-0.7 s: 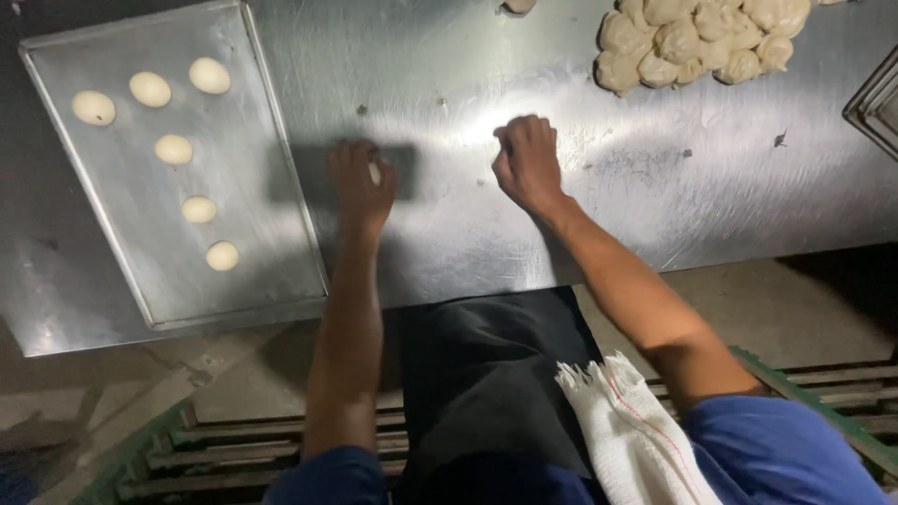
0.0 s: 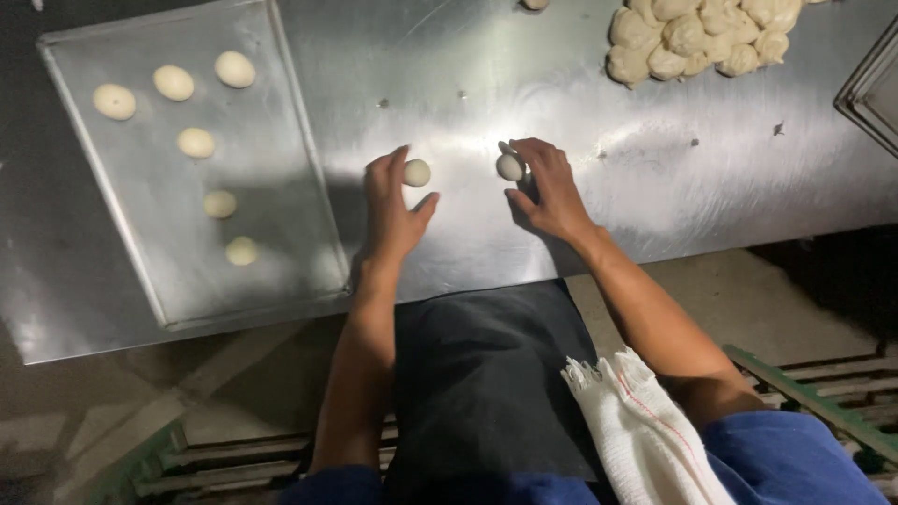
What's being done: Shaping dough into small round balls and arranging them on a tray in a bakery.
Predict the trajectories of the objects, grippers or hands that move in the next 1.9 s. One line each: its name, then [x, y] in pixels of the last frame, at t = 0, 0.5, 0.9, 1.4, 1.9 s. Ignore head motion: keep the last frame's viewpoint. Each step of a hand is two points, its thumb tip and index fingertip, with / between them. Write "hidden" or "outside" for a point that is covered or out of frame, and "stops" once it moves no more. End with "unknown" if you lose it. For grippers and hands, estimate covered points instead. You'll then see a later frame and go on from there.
small round dough ball: [415, 173] [242, 237] [150, 229] [150, 225] [152, 221]
small round dough ball: [509, 167] [372, 207] [256, 183] [263, 187] [266, 179]
left hand: [435, 195]/[409, 152] [270, 234]/[236, 215] [183, 234]/[137, 211] [173, 231]/[132, 212] [175, 228]/[138, 210]
right hand: [512, 194]/[512, 146] [365, 223]/[369, 190] [253, 198]/[235, 165] [259, 204]/[243, 173] [461, 221]/[466, 204]

